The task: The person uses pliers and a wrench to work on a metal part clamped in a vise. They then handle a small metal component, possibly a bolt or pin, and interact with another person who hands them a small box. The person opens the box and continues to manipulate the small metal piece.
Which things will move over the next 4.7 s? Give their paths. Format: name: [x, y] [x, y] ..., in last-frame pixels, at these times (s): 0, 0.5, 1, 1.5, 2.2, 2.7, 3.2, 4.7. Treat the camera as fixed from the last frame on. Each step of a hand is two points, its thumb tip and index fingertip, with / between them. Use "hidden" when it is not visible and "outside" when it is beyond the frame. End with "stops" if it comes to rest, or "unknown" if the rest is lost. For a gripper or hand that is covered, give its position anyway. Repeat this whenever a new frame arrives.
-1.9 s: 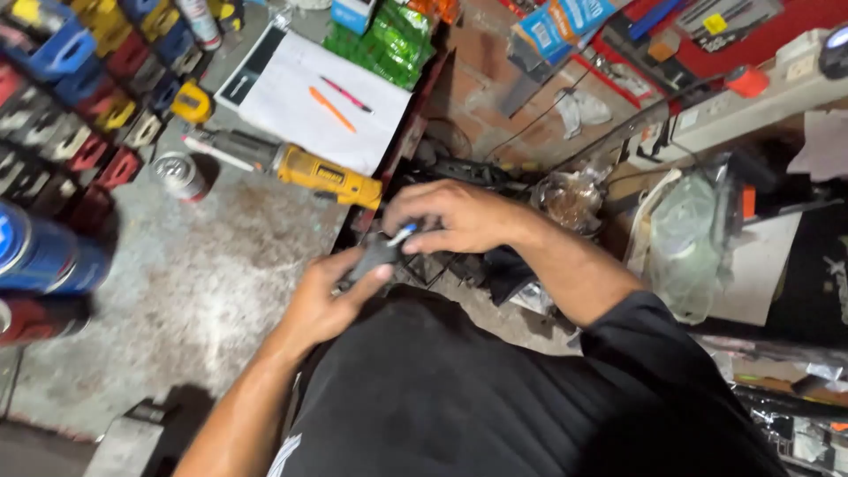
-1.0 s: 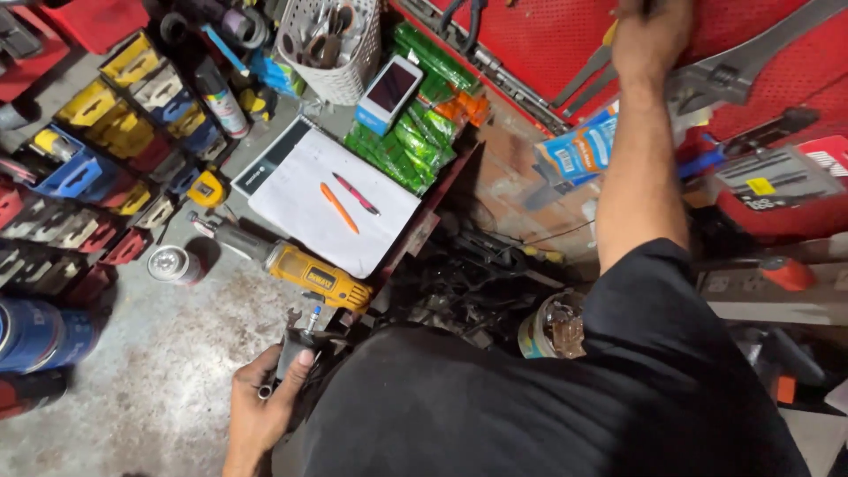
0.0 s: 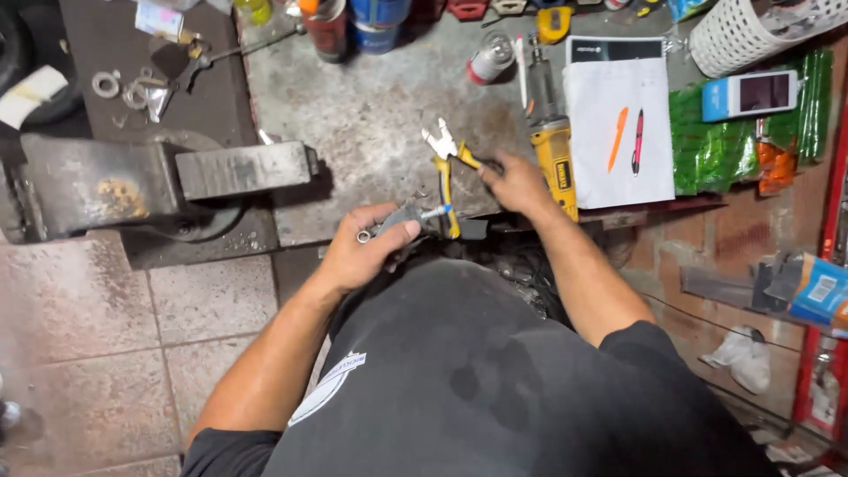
grey rubber inner tube: [401, 221] [378, 211] [378, 205] [397, 197] [397, 218] [381, 240] [354, 293] [291, 420]
yellow-handled pliers: [448, 154] [439, 152] [439, 152] [439, 152] [439, 152] [439, 152] [447, 198] [373, 374]
silver combination wrench: [374, 231] [360, 220] [362, 214] [384, 205] [388, 234] [371, 254] [341, 318] [261, 473]
small metal valve core with blue cap: [441, 211] [411, 197] [407, 189] hidden hidden [425, 174] [391, 160] [391, 160]
left hand: [420, 230]/[409, 243] [386, 215]/[379, 228] [384, 210]/[382, 220] [399, 194]/[400, 201] [415, 210]/[396, 217] [398, 238]/[397, 243] [363, 293]/[372, 305] [311, 449]/[309, 473]
right hand: [478, 175]/[489, 166] [400, 208]/[399, 201] [399, 203]/[402, 192] [420, 186]/[421, 186] [412, 202]/[412, 202] [419, 185]/[414, 178] [402, 161]/[398, 121] [405, 382]/[408, 370]

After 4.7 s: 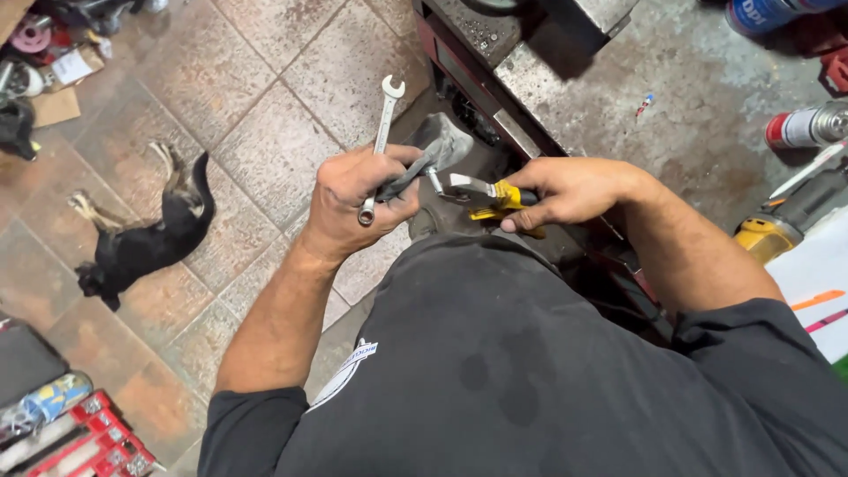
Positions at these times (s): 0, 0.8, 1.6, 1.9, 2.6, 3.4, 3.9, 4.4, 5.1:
grey rubber inner tube: [437, 143] [489, 165] [352, 170] [377, 159] [411, 133] [444, 154] [446, 188] [456, 182] [455, 172]
yellow-handled pliers: [493, 199] [524, 200] [421, 201] [426, 198] [465, 175] [499, 197] [481, 227] [494, 222] [495, 217]
silver combination wrench: [380, 148] [436, 154] [273, 143] [137, 137] [375, 182] [416, 195] [412, 204] [412, 216] [438, 210]
left hand: [419, 179]/[401, 190] [480, 186]/[458, 198] [317, 204]/[302, 188] [193, 215]/[252, 169] [357, 205]/[378, 191] [414, 201]/[426, 197] [400, 206]/[368, 213] [411, 222]/[405, 230] [445, 219]/[446, 236]
right hand: [503, 232]/[511, 229] [539, 235]/[545, 232] [445, 251]/[432, 236] [445, 248]/[431, 241] [477, 202]/[469, 214] [505, 232]/[500, 233] [488, 267]/[509, 256] [504, 261]/[506, 255] [498, 255]/[501, 257]

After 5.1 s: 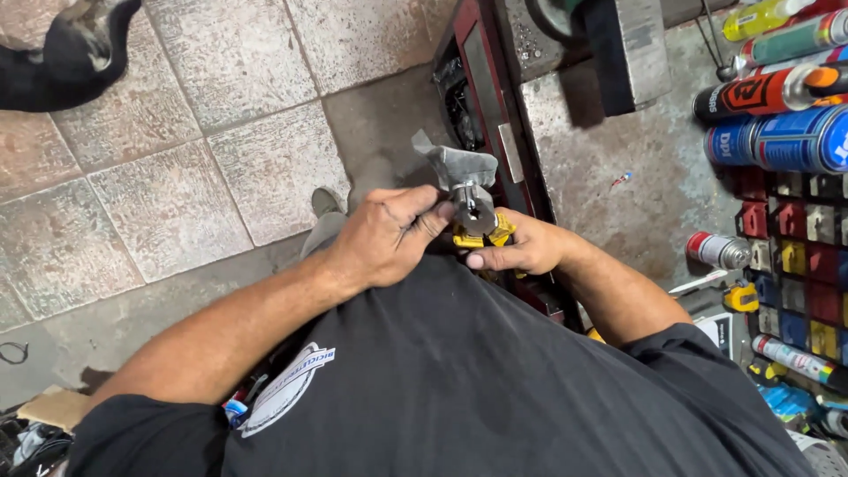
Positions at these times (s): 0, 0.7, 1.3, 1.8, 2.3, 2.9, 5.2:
grey rubber inner tube: [461, 166] [450, 171] [443, 175] [454, 188] [493, 223] [559, 287] [519, 224]
yellow-handled pliers: [478, 224] [471, 231] [465, 234] [462, 245] [491, 270] [549, 343] hidden
silver combination wrench: [441, 197] [439, 197] [434, 197] [434, 204] [533, 206] [599, 208] [607, 219]
left hand: [447, 210]/[437, 226] [444, 202]/[436, 208] [425, 203]/[411, 210] [420, 200]/[390, 191] [492, 204]/[474, 199] [602, 219]/[604, 203] [514, 240]/[502, 222]
right hand: [469, 262]/[470, 265] [460, 270]/[464, 273] [455, 274]/[457, 276] [459, 288]/[470, 283] [487, 309]/[480, 301] [532, 361]/[523, 360] [612, 300]/[635, 288]

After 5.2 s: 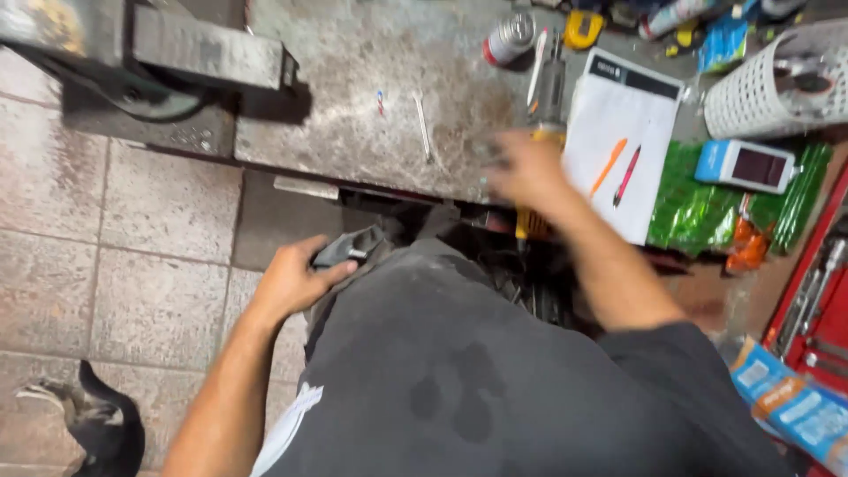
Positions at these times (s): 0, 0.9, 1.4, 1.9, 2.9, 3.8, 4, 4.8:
grey rubber inner tube: [347, 248] [195, 247] [134, 233] [105, 223] [418, 250] [333, 309] [271, 365] [184, 438]
silver combination wrench: [424, 129] outside hidden hidden hidden hidden hidden hidden
small metal valve core with blue cap: [379, 101] [379, 101] hidden hidden [352, 98] hidden hidden [166, 431]
left hand: [354, 265]/[340, 258] [204, 255]/[191, 248] [130, 249]/[129, 244] [116, 231]/[94, 218] [362, 117]/[355, 101] [314, 358]/[309, 344] [270, 394]/[256, 376] [189, 385]/[191, 365]
right hand: [501, 169]/[506, 138] outside unknown

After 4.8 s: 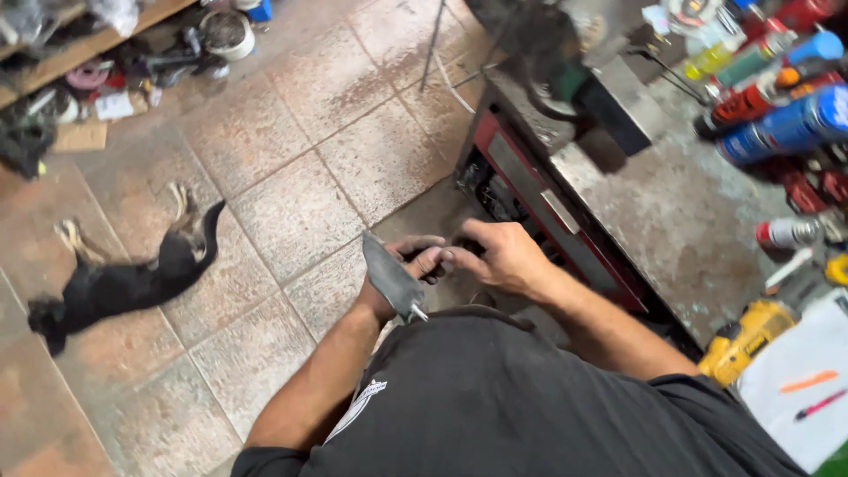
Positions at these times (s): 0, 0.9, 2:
grey rubber inner tube: [394, 278] [497, 215] [577, 196]
small metal valve core with blue cap: [443, 253] [568, 231] [681, 168]
left hand: [441, 247]/[443, 239] [548, 231]/[543, 239] [617, 189]/[617, 182]
right hand: [448, 255]/[462, 244] [636, 217]/[641, 247] outside

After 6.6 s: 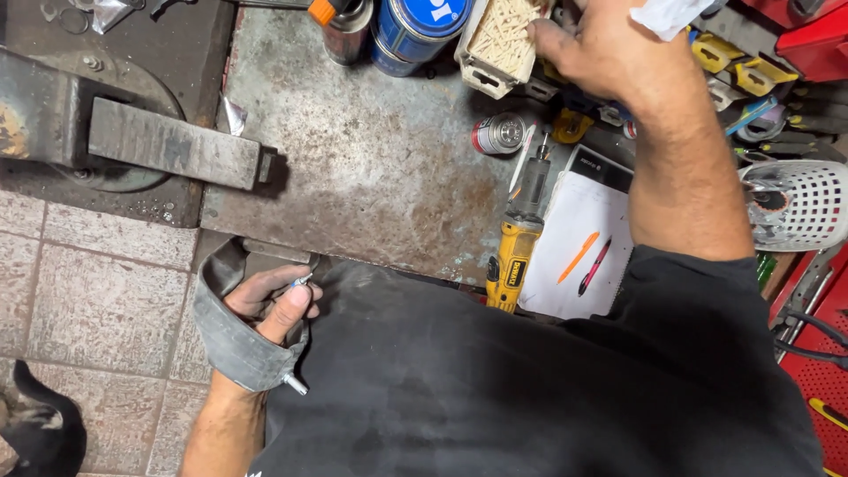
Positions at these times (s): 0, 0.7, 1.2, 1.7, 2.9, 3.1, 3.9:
small white rubber valve sleeve: hidden hidden hidden [515, 26] [528, 29] [526, 36] [480, 66]

